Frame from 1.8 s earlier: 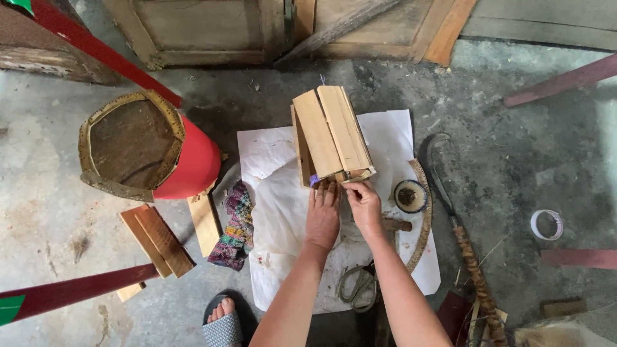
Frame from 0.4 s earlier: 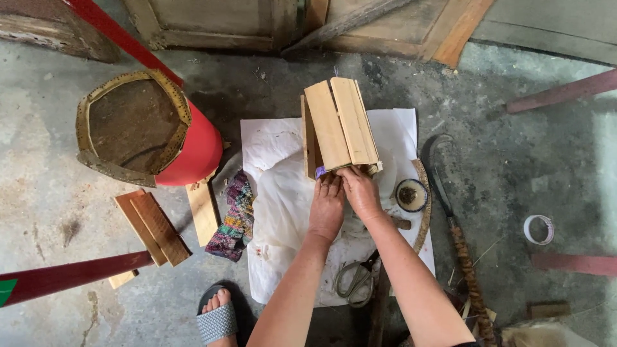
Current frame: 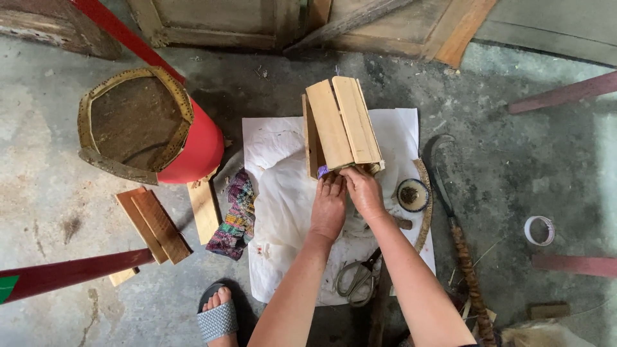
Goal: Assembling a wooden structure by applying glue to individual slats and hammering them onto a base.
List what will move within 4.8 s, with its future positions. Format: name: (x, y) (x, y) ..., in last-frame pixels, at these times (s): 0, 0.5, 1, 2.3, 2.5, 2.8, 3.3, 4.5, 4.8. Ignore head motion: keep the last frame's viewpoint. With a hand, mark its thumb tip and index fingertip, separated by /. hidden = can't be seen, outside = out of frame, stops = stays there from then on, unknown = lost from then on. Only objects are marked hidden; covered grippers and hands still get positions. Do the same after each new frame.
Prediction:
claw hammer with wooden handle: (384, 284) (384, 284) (384, 284) (384, 284) (384, 284) (384, 284) (384, 284) (384, 266) (384, 264)
left hand: (342, 194)/(345, 178) (337, 179)/(339, 176) (335, 179)/(337, 183) (336, 182)/(338, 186) (336, 182)/(338, 186) (338, 183)/(339, 186) (340, 181)/(340, 181) stops
right hand: (348, 177)/(340, 175) (350, 176)/(343, 163) (353, 178)/(349, 160) (351, 181)/(346, 171) (351, 180)/(347, 169) (353, 177)/(346, 166) (354, 178)/(348, 170) (374, 255)/(398, 246) (380, 258)/(398, 245)

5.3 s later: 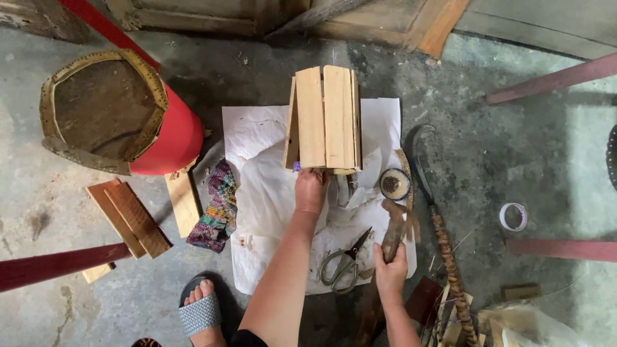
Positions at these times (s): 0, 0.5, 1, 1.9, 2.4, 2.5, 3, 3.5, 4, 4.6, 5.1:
claw hammer with wooden handle: (389, 251) (352, 220) (346, 214) (347, 213) (346, 211) (346, 211) (347, 210) (352, 219) (359, 247) (354, 253) (354, 253)
right hand: (377, 247)/(383, 246) (342, 219)/(356, 210) (335, 215)/(350, 203) (337, 213)/(351, 203) (336, 212)/(351, 198) (336, 212)/(351, 198) (337, 211)/(350, 195) (344, 218)/(356, 204) (352, 246)/(367, 230) (339, 168)/(344, 173) (335, 169)/(337, 173)

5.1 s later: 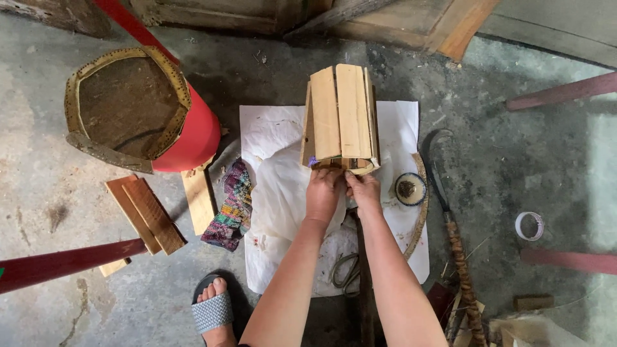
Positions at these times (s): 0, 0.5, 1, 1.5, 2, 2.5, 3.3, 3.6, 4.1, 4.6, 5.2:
wooden slat barrel structure: (340, 119) (341, 120) (342, 120) (344, 117) (343, 120) (347, 118) (349, 119) (347, 118) (347, 117) (339, 118) (325, 121)
claw hammer with wooden handle: (363, 260) (363, 260) (363, 260) (363, 260) (380, 254) (364, 229) (360, 224) (362, 226) (359, 224) (378, 265) (371, 275)
left hand: (336, 176)/(341, 172) (338, 177)/(331, 181) (332, 174)/(329, 174) (328, 172)/(326, 177) (327, 172)/(325, 178) (327, 174)/(328, 175) (330, 174)/(329, 176) (330, 173)/(329, 176) (332, 173)/(328, 173) (333, 167)/(327, 166) (324, 161)/(333, 162)
right hand: (348, 172)/(350, 177) (348, 172)/(350, 177) (349, 173)/(352, 174) (360, 259)/(377, 243) (370, 268)/(382, 251) (352, 231)/(364, 220) (349, 225)/(361, 216) (352, 228)/(364, 219) (349, 232)/(362, 216) (363, 266)/(370, 264) (359, 279)/(373, 268)

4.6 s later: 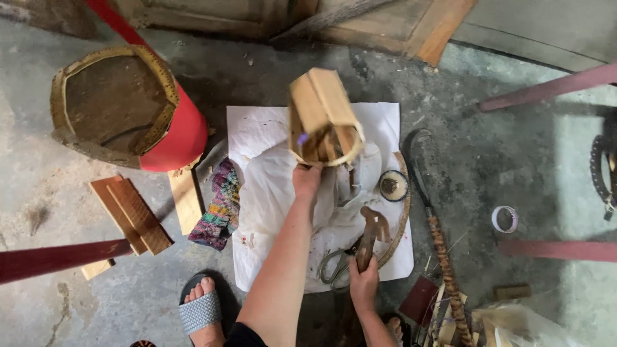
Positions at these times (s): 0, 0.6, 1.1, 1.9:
wooden slat barrel structure: (323, 118) (310, 121) (310, 119) (318, 121)
claw hammer with wooden handle: (364, 255) (359, 267) (347, 266) (348, 266)
left hand: (318, 165)/(313, 165) (309, 159)/(318, 160) (302, 157)/(297, 157) (300, 151)/(286, 129)
right hand: (351, 259)/(358, 257) (347, 273)/(360, 262) (339, 269)/(354, 258) (339, 145)/(349, 140)

